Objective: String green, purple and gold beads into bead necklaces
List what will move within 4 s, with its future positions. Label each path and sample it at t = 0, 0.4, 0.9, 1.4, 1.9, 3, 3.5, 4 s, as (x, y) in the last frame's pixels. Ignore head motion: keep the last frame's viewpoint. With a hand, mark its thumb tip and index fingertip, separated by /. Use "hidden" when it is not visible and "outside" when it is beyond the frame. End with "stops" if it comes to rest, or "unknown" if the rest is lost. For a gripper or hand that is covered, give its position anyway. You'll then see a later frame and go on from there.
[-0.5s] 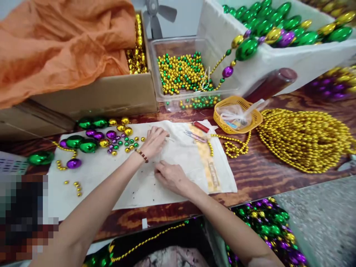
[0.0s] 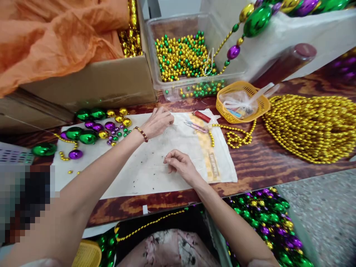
long beading needle with thread: (178, 126) (149, 144) (144, 196) (141, 194) (139, 195) (140, 171) (117, 198) (161, 197)
left hand: (169, 123)/(172, 126) (155, 136)/(156, 130) (150, 183)/(152, 175) (147, 185)/(150, 178) (145, 186)/(148, 179) (127, 184)/(135, 174) (107, 215)/(118, 198) (152, 200)/(161, 194)
right hand: (166, 159)/(167, 161) (169, 164)/(170, 167) (150, 180)/(153, 184) (145, 182)/(149, 184) (144, 181)/(147, 183) (228, 158)/(225, 160) unknown

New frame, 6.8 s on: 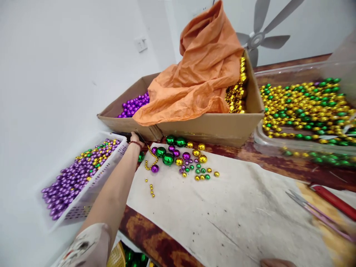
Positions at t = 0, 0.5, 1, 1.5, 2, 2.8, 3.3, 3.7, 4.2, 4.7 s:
long beading needle with thread: hidden (236, 244) (235, 240) (234, 239) (235, 236) (218, 247) (219, 241) (247, 247) (270, 253) (304, 260)
small green bead: hidden hidden hidden hidden hidden (191, 205) (203, 221) (238, 248) hidden hidden

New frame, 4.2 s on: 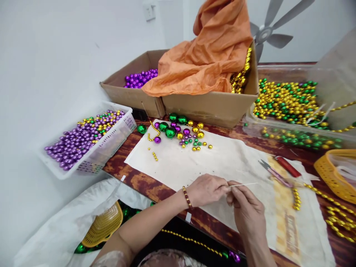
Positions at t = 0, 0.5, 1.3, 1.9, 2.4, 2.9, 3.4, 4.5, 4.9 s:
long beading needle with thread: (243, 185) (262, 186) hidden hidden (268, 189) (223, 174) (209, 176) (204, 178) (204, 180)
large purple bead: (157, 139) (157, 139) (157, 139) (157, 139) (157, 139) (157, 139) (157, 139) (159, 140) (171, 144)
large gold bead: (180, 136) (180, 136) (180, 136) (180, 136) (180, 136) (184, 141) (191, 149) (176, 141) (176, 141)
left hand: (228, 188)/(226, 197) (207, 182)/(205, 185) (166, 158)/(168, 160) (151, 156)/(150, 155) (170, 141)/(172, 136) (182, 137)/(182, 134) (190, 147)/(193, 141) (162, 142)/(159, 133) (171, 145)/(169, 139)
right hand: (233, 187)/(230, 184) (261, 187)/(259, 181) unknown

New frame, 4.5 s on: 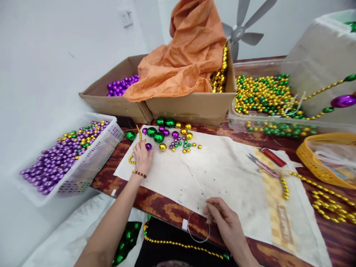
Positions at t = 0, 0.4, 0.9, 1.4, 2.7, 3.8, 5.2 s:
large purple bead: (148, 147) (159, 150) (181, 161) (184, 166) (183, 158) (190, 167) (185, 165)
left hand: (152, 149)/(148, 140) (159, 152)/(157, 145) (184, 165)/(182, 154) (185, 171)/(184, 160) (182, 159)/(183, 150) (189, 169)/(188, 158) (185, 166)/(182, 158)
right hand: (209, 202)/(206, 205) (206, 203)/(203, 205) (204, 205)/(201, 209) (214, 202)/(210, 203) (207, 206)/(203, 210) (202, 203)/(199, 205) (197, 203)/(191, 202)

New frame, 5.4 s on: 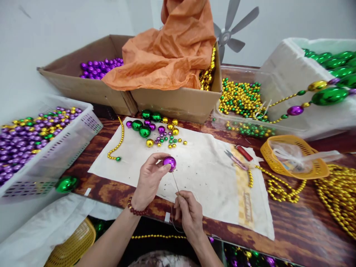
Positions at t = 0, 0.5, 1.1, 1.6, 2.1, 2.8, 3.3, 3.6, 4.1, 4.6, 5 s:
long beading needle with thread: (175, 182) (191, 166) (192, 159) (195, 164) (192, 160) (189, 165) (187, 163) stops
large purple bead: (170, 164) (192, 176) (193, 174) (195, 178) (193, 174) (190, 174) (188, 175) (188, 175) stops
large green oval bead: (67, 184) (67, 184) (108, 143) (130, 124) (129, 116) stops
left hand: (173, 165)/(170, 157) (155, 176)/(154, 165) (116, 139)/(115, 136) (131, 112)/(126, 111) (160, 142)/(162, 141) (172, 147)/(171, 145) (171, 148)/(171, 147) (171, 148)/(171, 146) (172, 141)/(172, 143) (171, 139)/(171, 138) (174, 144)/(176, 142)
right hand: (181, 196)/(176, 196) (190, 186)/(189, 187) (192, 188)/(191, 187) (194, 190)/(193, 190) (194, 184)/(192, 185) (192, 185)/(189, 186) (191, 186)/(188, 187) stops

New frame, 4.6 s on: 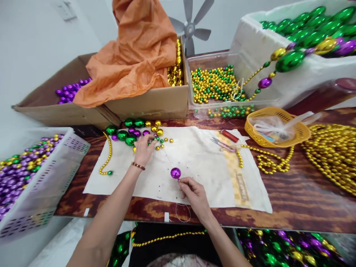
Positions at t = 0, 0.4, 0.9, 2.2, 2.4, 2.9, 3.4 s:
long beading needle with thread: (171, 162) (171, 163) (170, 166) (170, 162) (169, 166) (167, 171) (166, 168)
large purple bead: (176, 173) (175, 174) (175, 177) (176, 174) (175, 176) (172, 181) (169, 174)
small gold bead: hidden hidden hidden hidden (155, 151) (152, 155) (162, 162)
left hand: (156, 141)/(156, 140) (156, 146)/(158, 143) (157, 150)/(158, 148) (158, 149)/(159, 146) (153, 150)/(155, 147) (152, 154)/(153, 152) (160, 160)/(163, 156)
right hand: (179, 182)/(178, 185) (180, 183)/(178, 186) (180, 185)/(178, 187) (181, 183)/(179, 186) (180, 187)/(178, 189) (179, 192)/(177, 193) (174, 184)/(174, 176)

